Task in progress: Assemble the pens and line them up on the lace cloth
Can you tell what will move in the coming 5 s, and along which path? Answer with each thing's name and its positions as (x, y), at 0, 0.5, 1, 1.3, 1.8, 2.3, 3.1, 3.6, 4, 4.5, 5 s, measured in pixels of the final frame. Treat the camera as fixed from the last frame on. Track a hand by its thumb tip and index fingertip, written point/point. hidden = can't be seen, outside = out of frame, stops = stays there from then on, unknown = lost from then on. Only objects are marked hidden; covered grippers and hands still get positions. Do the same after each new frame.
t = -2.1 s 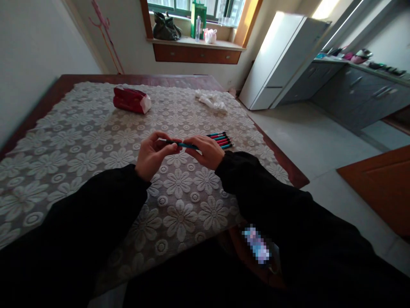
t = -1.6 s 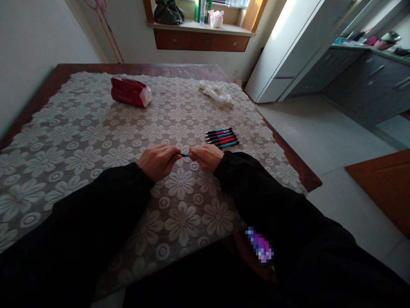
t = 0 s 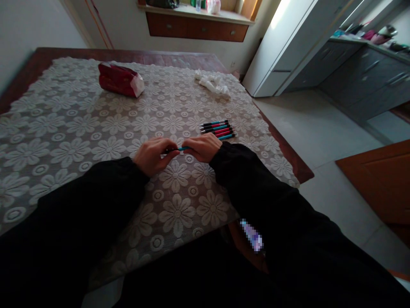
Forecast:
blue pen barrel: (183, 149) (186, 149) (189, 145) (195, 141) (191, 146) (193, 152) (194, 143) (192, 142) (194, 143) (193, 143) (192, 148)
thin white pen refill: hidden hidden (183, 146) (184, 143) (183, 148) (182, 154) (183, 158) (180, 158) (185, 152) stops
left hand: (178, 151)/(175, 151) (177, 150)/(178, 148) (175, 149)/(173, 144) (168, 140)/(167, 145) (173, 147)/(173, 144) (175, 147)/(173, 145) (170, 141)/(171, 142) (169, 153)/(173, 150) (174, 152)/(175, 152) (175, 151)/(175, 152) (177, 149)/(177, 150)
right hand: (183, 151)/(183, 149) (183, 153)/(182, 147) (191, 145)/(185, 146) (197, 142)/(191, 143) (191, 148)/(187, 149) (190, 152)/(189, 153) (194, 145)/(190, 145) (188, 156)/(189, 155) (198, 146)/(197, 148) (197, 149)/(196, 149) (189, 150)/(187, 150)

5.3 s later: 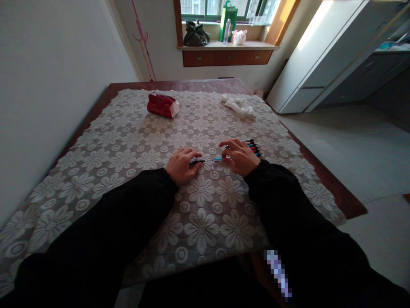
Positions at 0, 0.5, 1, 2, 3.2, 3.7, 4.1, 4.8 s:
blue pen barrel: (220, 159) (220, 162) (221, 159) (223, 159) (220, 160) (218, 172) (216, 172) (220, 173)
left hand: (200, 164)/(201, 157) (202, 165)/(203, 163) (197, 157)/(201, 153) (197, 164)/(203, 163) (193, 168)/(198, 168) (195, 165)/(200, 165) stops
right hand: (223, 159)/(221, 160) (215, 163)/(215, 163) (221, 156)/(216, 155) (216, 160)/(215, 161) (221, 163)/(217, 163) (215, 173)/(220, 173) (215, 172)/(220, 173) (217, 170)/(223, 173)

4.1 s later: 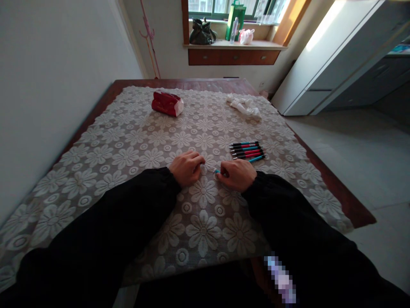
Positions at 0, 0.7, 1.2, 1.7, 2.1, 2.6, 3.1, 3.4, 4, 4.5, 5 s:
blue pen barrel: (220, 173) (223, 175) (222, 174) (220, 175) (228, 172) (225, 172) (235, 169) (234, 168) (232, 165) (229, 164) (228, 164)
thin white pen refill: (209, 168) (213, 169) (213, 163) stops
right hand: (218, 173)/(224, 175) (220, 171)/(227, 174) (220, 172)/(225, 175) (217, 171)/(223, 176) (226, 170)/(230, 172) (222, 170)/(229, 174) (234, 171)/(238, 171) (230, 168)/(233, 168) (229, 165)/(231, 165) (224, 163)/(225, 165) (222, 163)/(222, 163)

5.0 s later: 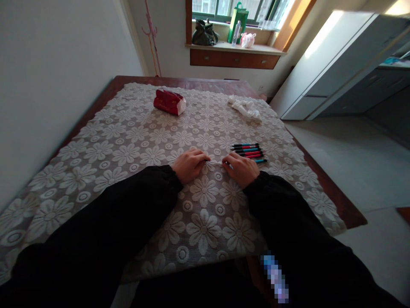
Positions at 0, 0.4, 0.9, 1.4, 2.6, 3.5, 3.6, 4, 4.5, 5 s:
blue pen barrel: (229, 164) (230, 167) (229, 165) (215, 165) (215, 163) (216, 165) (215, 161) (215, 163) (219, 158) (259, 164)
black pen grip tip: hidden hidden hidden (208, 163) (204, 161) (204, 163) (202, 159) (202, 161) (209, 158) (248, 168)
right hand: (223, 163)/(223, 164) (229, 167)/(229, 166) (228, 165)/(226, 165) (216, 166)/(214, 166) (213, 166)/(214, 162) (220, 162)/(224, 168) (218, 165)/(221, 165) (220, 162)/(223, 166) (223, 160)/(226, 163) (264, 164)/(259, 162)

